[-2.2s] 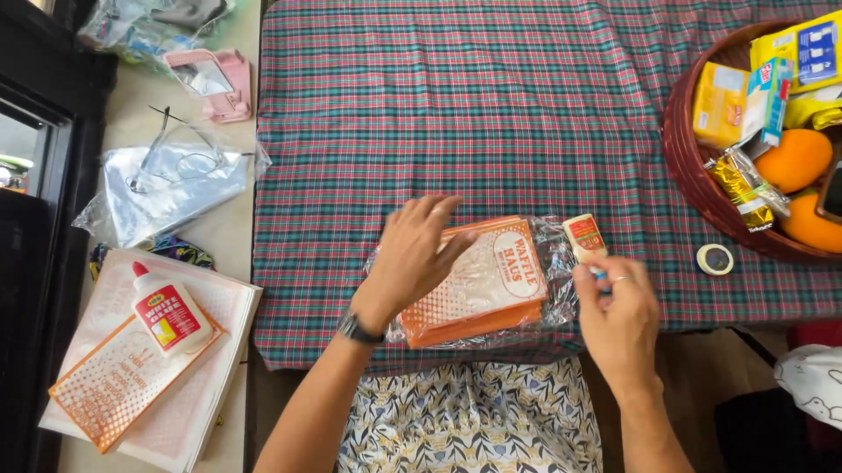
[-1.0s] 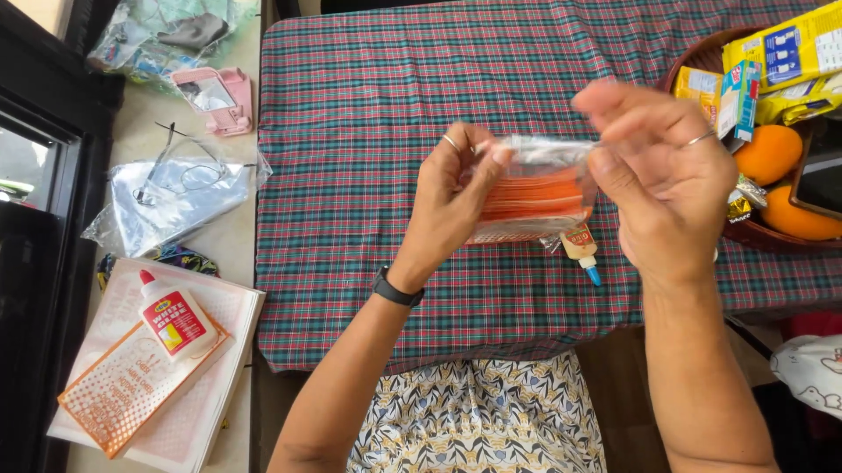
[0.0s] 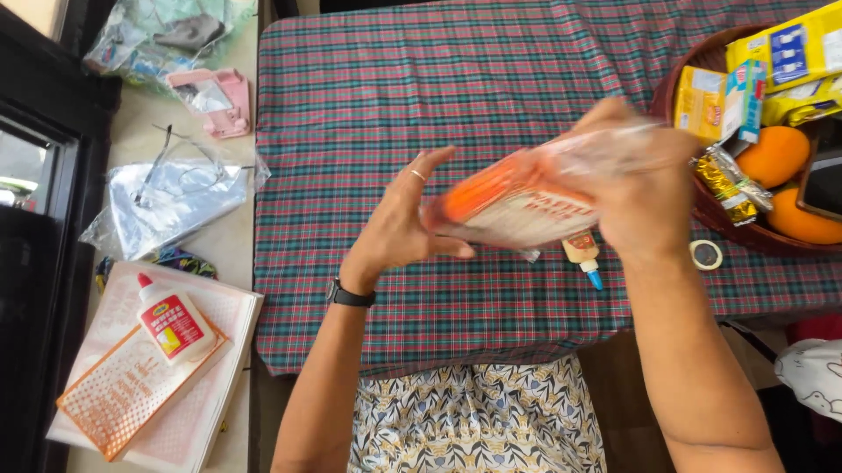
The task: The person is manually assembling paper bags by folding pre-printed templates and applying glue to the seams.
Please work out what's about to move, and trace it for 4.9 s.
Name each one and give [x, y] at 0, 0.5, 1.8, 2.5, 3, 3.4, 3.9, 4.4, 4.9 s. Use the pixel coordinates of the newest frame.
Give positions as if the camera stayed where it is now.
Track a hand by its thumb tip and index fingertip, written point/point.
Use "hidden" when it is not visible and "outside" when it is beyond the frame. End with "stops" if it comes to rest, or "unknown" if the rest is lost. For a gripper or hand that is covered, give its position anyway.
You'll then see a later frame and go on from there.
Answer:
stack of orange paper bags in clear plastic: [516, 204] [459, 222] [445, 223] [449, 226] [483, 231] [489, 193] [473, 207] [460, 216] [471, 209]
left hand: [472, 257]/[451, 153] [421, 225]/[402, 196] [346, 195]/[369, 202] [347, 198]/[366, 186] [513, 210]/[512, 189] [465, 171]/[457, 167] [418, 192]/[417, 192] [410, 211]/[413, 237] [456, 201]/[446, 209]
right hand: [544, 157]/[561, 150] [553, 205]/[558, 200] [561, 208]/[560, 194] [535, 199]/[525, 212] [525, 201]/[529, 196] [551, 176]/[573, 178] [534, 219]/[549, 128] [474, 191]/[480, 148] [478, 278]/[619, 44]

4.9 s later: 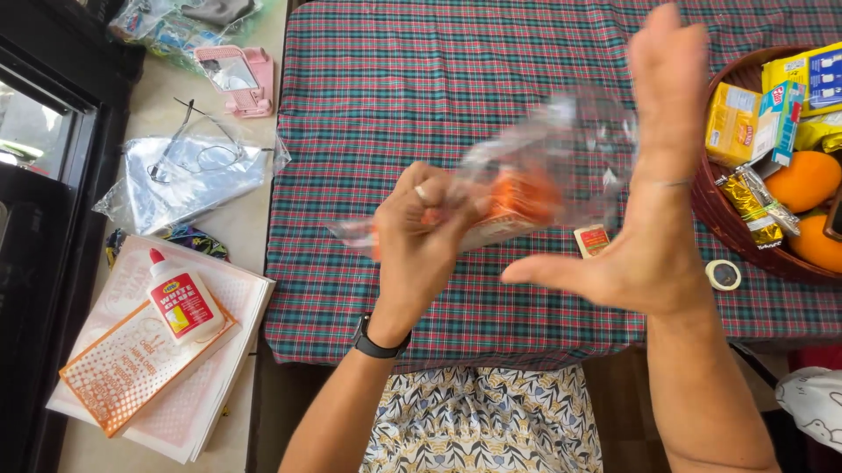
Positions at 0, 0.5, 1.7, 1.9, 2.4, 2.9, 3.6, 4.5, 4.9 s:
stack of orange paper bags in clear plastic: [500, 208] [511, 245] [470, 218] [473, 217] [476, 217] [525, 219] [545, 247] [535, 282] [508, 246]
left hand: [486, 198]/[474, 206] [500, 222]/[457, 243] [394, 195]/[392, 193] [427, 226]/[405, 172] [408, 200]/[415, 202] [459, 223]/[408, 186] [479, 207]/[460, 152] [544, 309]/[558, 213] [508, 261]/[524, 223]
right hand: [506, 279]/[690, 47] [513, 247]/[522, 146] [549, 221]/[551, 214] [552, 224]/[556, 211] [550, 207]/[559, 204] [524, 145]/[546, 123] [590, 153]/[604, 147] [551, 223]/[558, 225] [542, 232]/[542, 239]

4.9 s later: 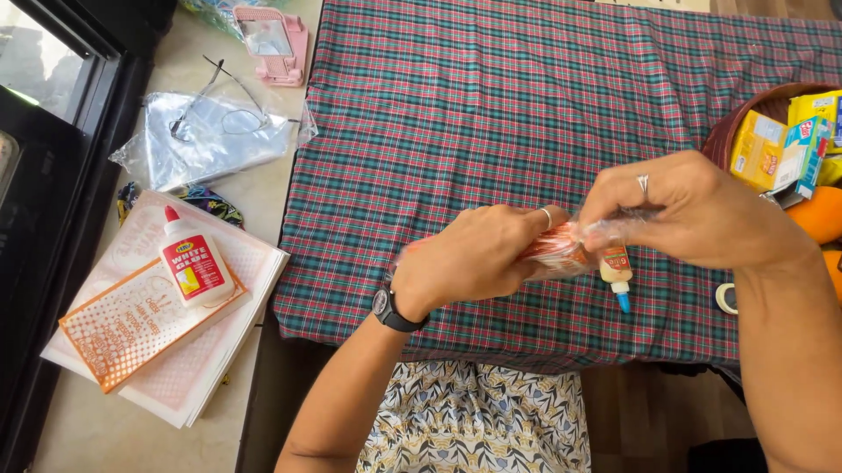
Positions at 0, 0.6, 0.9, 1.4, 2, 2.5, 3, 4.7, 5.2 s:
stack of orange paper bags in clear plastic: [546, 250] [549, 280] [496, 248] [483, 247] [491, 255] [498, 250] [490, 247] [479, 235] [442, 253]
left hand: [540, 265]/[561, 228] [531, 278]/[562, 239] [493, 249]/[513, 203] [474, 222]/[480, 214] [495, 216]/[506, 194] [505, 200]/[495, 194] [507, 187]/[485, 201] [467, 215]/[480, 205] [423, 213]/[430, 193]
right hand: [591, 239]/[588, 245] [596, 225]/[583, 232] [539, 211]/[522, 236] [495, 248]/[492, 224] [511, 210]/[503, 227] [513, 185]/[511, 200] [518, 202]/[506, 199] [491, 213]/[495, 202] unknown

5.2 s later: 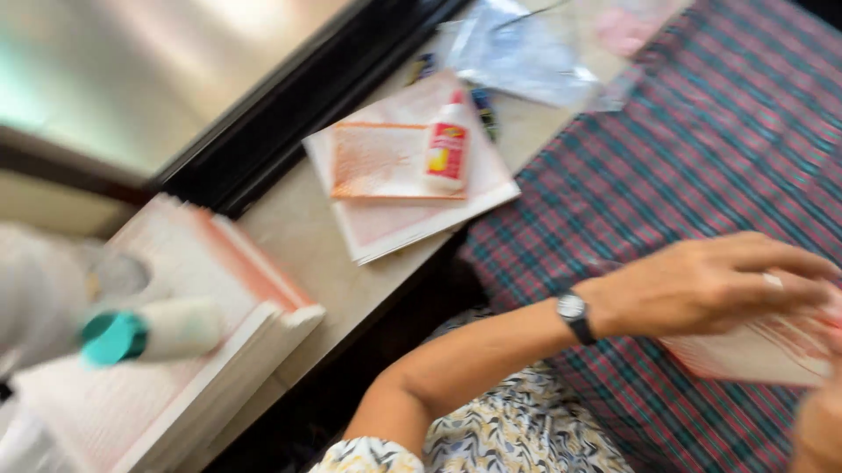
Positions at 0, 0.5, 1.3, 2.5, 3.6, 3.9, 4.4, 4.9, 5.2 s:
stack of orange paper bags in clear plastic: [750, 348] [660, 342] [630, 293] outside outside outside outside outside outside
pink phone stand: [629, 26] [629, 26] [629, 26] [629, 26] [629, 26] [629, 26] [629, 26] outside outside
left hand: [772, 298]/[822, 295] [689, 284]/[710, 259] [647, 207]/[646, 210] outside outside outside outside outside outside

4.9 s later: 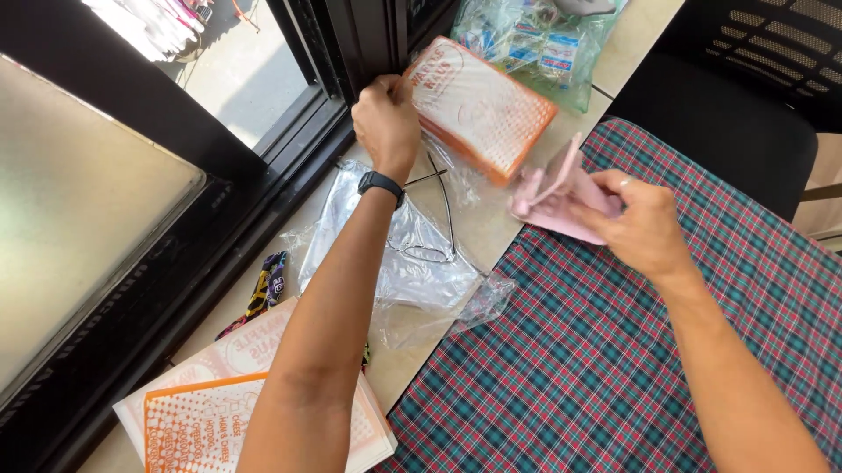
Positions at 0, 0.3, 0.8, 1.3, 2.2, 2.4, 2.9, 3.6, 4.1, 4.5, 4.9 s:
stack of orange paper bags in clear plastic: [476, 108] [479, 112] [471, 111] [475, 142] stops
white glue bottle with red cap: [302, 392] [302, 392] [302, 392] [302, 392] [313, 383] [358, 376] [447, 352] stops
folded orange-printed paper bag template: [210, 428] [210, 428] [210, 428] [210, 428] [210, 428] [241, 432] outside outside outside outside outside
left hand: [401, 85]/[405, 89] [384, 113]/[405, 122] [521, 140]/[517, 91] [384, 160]/[352, 90] outside/[203, 468] outside outside outside/[585, 470] outside outside outside
right hand: [565, 209]/[578, 190] [576, 201]/[590, 190] [551, 208]/[565, 196] [564, 234]/[590, 180] [285, 415]/[338, 348] [339, 405]/[366, 350] outside outside outside outside outside

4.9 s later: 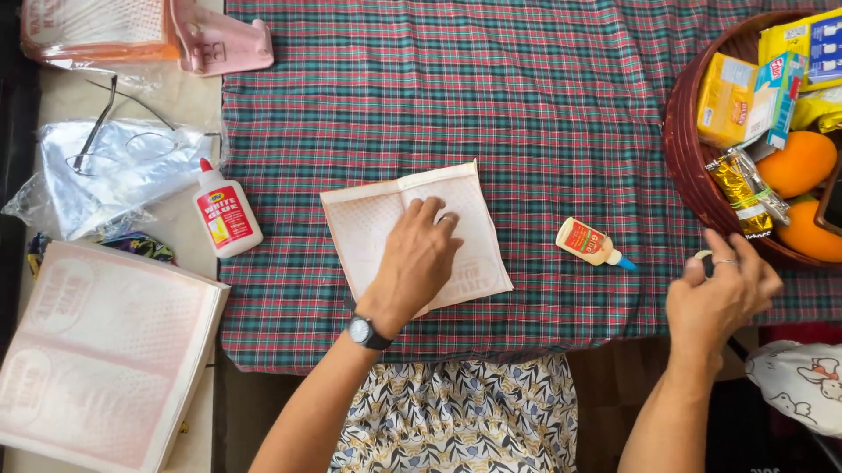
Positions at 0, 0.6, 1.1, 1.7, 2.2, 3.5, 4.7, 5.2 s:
folded orange-printed paper bag template: [416, 239] [422, 240] [404, 231] [373, 218] [376, 223] [382, 243] [375, 246] [382, 247]
small roll of tape: [707, 263] [552, 186] [565, 148] stops
left hand: [457, 240]/[452, 217] [444, 186]/[455, 181] [439, 292]/[445, 246] [425, 226]/[423, 214] [440, 224]/[429, 206] [435, 263]/[431, 247] [317, 303]/[311, 284] [412, 289]/[417, 267]
right hand: [693, 265]/[703, 235] [543, 188]/[545, 166] [468, 185]/[464, 172] [458, 222]/[447, 211] [453, 227]/[444, 208] [463, 261]/[451, 259] [443, 319]/[433, 277] [452, 308]/[440, 283]

